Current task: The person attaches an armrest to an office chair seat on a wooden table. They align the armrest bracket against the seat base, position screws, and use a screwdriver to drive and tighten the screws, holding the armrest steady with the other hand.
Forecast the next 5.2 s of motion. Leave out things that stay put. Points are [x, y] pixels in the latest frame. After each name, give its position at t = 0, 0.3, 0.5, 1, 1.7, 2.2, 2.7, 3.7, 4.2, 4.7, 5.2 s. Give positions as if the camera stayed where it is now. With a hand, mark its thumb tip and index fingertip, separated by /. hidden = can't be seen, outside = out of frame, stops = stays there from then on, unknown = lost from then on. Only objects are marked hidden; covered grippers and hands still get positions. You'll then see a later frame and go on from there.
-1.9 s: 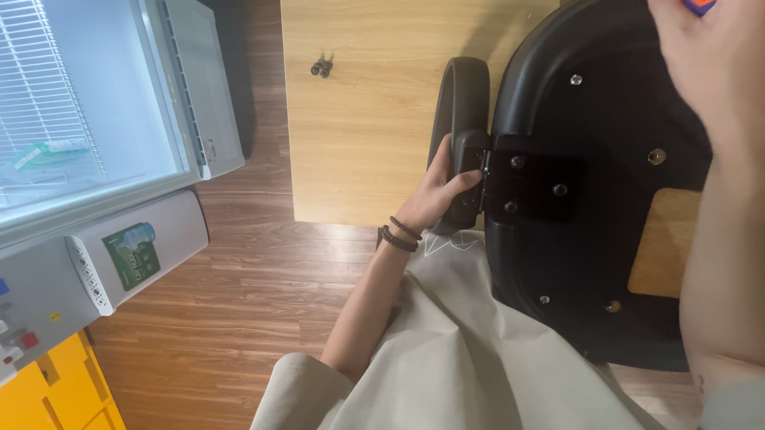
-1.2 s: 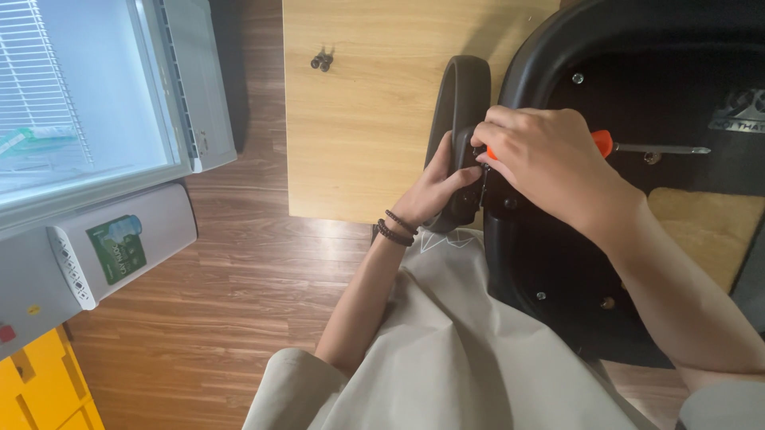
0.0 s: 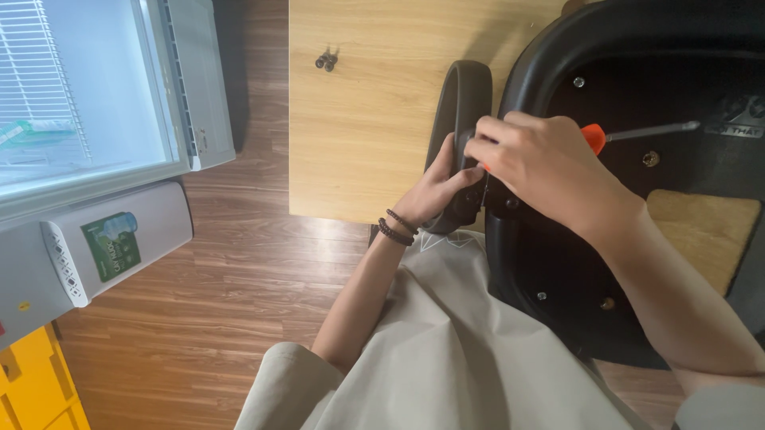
orange and blue screwdriver: [592, 140] [594, 141] [594, 143] [592, 143] [592, 147] [590, 155] [589, 150] [679, 108] [535, 109] [527, 123] [506, 148]
right hand: [493, 155]/[490, 150] [480, 161]/[494, 153] [474, 158]/[502, 153] [475, 160]/[491, 153] [469, 162]/[496, 145] [473, 161]/[496, 146] [467, 158]/[502, 148] [633, 114]/[650, 68] [535, 84]/[560, 65] [504, 133]/[541, 86] [497, 168]/[514, 134]

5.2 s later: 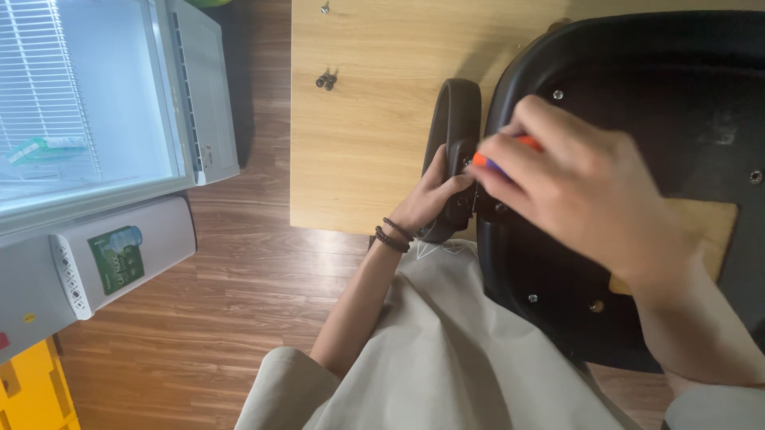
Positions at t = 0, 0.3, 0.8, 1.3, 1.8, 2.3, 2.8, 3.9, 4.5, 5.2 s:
orange and blue screwdriver: [491, 159] [503, 173] [487, 163] [486, 167] [487, 177] [486, 144] [481, 162] [478, 173] [469, 154] [486, 148]
right hand: [484, 178]/[499, 146] [508, 202]/[490, 168] [474, 190]/[479, 155] [472, 184]/[486, 155] [491, 205]/[486, 157] [473, 171]/[498, 126] [496, 183]/[497, 147] [489, 197]/[458, 162] [461, 175]/[461, 145] [468, 151]/[499, 107]

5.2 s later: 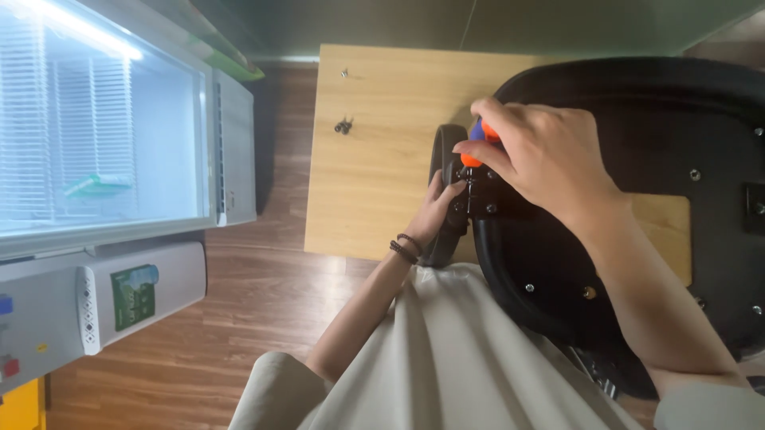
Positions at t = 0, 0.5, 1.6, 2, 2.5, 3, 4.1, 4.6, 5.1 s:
orange and blue screwdriver: [476, 145] [478, 153] [469, 157] [470, 155] [470, 168] [474, 155] [467, 154] stops
right hand: [462, 148]/[484, 113] [473, 155]/[485, 117] [496, 158]/[476, 133] [473, 152]/[507, 131] [498, 180]/[468, 157] [458, 183]/[462, 174] [453, 149]/[459, 132] [455, 162]/[444, 159] [437, 152]/[455, 156]

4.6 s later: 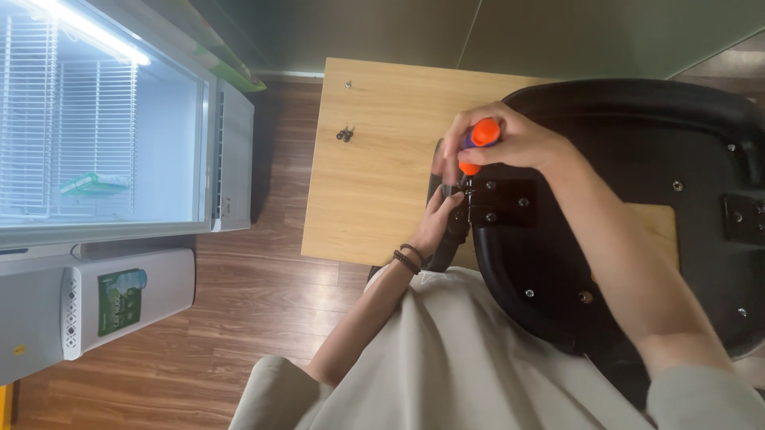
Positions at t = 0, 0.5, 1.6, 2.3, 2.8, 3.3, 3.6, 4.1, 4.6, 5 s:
orange and blue screwdriver: [476, 149] [476, 154] [497, 155] [495, 144] [500, 145] [506, 169] [510, 155] [508, 151] [501, 134] [495, 149]
left hand: [459, 194]/[462, 185] [458, 194]/[462, 187] [459, 191]/[463, 186] [452, 190]/[451, 185] [447, 187]/[448, 185] [449, 181]/[468, 186] [448, 182]/[466, 184] [451, 182]/[458, 182] [460, 195]/[463, 190] [463, 196]/[456, 185]
right hand: [466, 163]/[456, 159] [449, 154]/[465, 157] [484, 136]/[500, 141] [493, 113]/[503, 110] [501, 112]/[510, 108] [508, 145]/[517, 137] [515, 135]/[525, 133] [514, 126]/[523, 125] [501, 96]/[511, 95] [490, 128]/[515, 127]

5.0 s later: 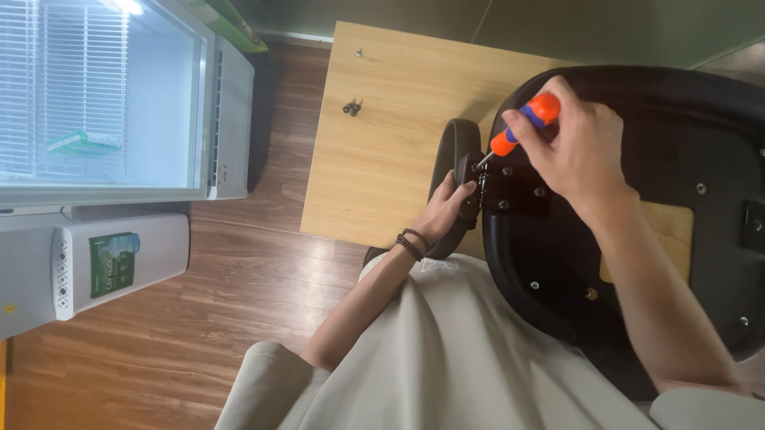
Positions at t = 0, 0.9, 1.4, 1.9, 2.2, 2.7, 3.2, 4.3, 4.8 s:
orange and blue screwdriver: [512, 135] [502, 153] [503, 158] [500, 157] [608, 125] [580, 96] [577, 88] [595, 96] [594, 97]
black office chair seat: [644, 219] [644, 219] [644, 219] [644, 219] [644, 219] [652, 231] [656, 217] [655, 207] [646, 211]
left hand: [471, 183]/[463, 171] [470, 185]/[470, 178] [467, 186]/[468, 176] [468, 190]/[467, 176] [467, 187]/[467, 174] [470, 189]/[473, 185] [479, 186]/[479, 185] [467, 192]/[466, 180] [465, 188]/[467, 174]
right hand: [509, 111]/[535, 112] [501, 167]/[527, 137] [522, 173]/[507, 140] [524, 165]/[499, 143] [596, 110]/[580, 95] [545, 115]/[565, 71] [543, 105]/[562, 72] [557, 107]/[571, 66] [557, 106]/[573, 72]

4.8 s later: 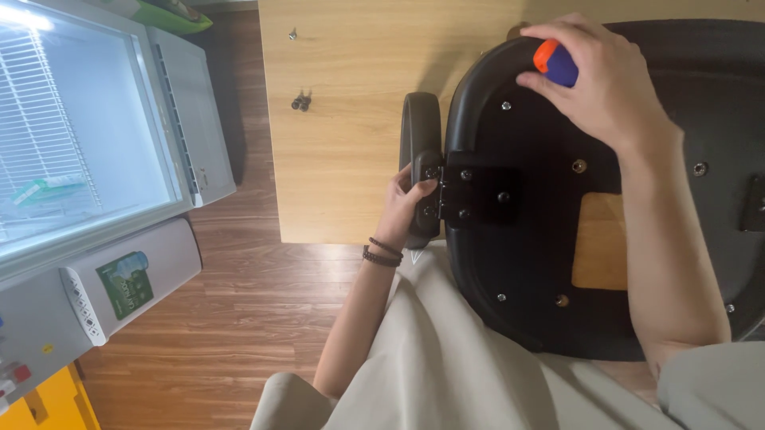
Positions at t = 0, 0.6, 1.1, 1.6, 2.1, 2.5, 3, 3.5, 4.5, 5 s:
orange and blue screwdriver: [562, 67] [551, 60] [555, 66] [500, 117] [464, 145] [458, 154] [430, 178] [431, 175] [449, 185] [465, 186]
black office chair seat: [631, 204] [633, 199] [634, 206] [622, 222] stops
right hand: [518, 85]/[532, 38] [514, 79]/[534, 33] [516, 84]/[538, 42] [496, 117]/[519, 58] [458, 153]/[476, 97] [442, 172]/[454, 120] [424, 203]/[395, 172] [440, 203]/[397, 174] [470, 200]/[445, 169] [490, 208]/[470, 172]

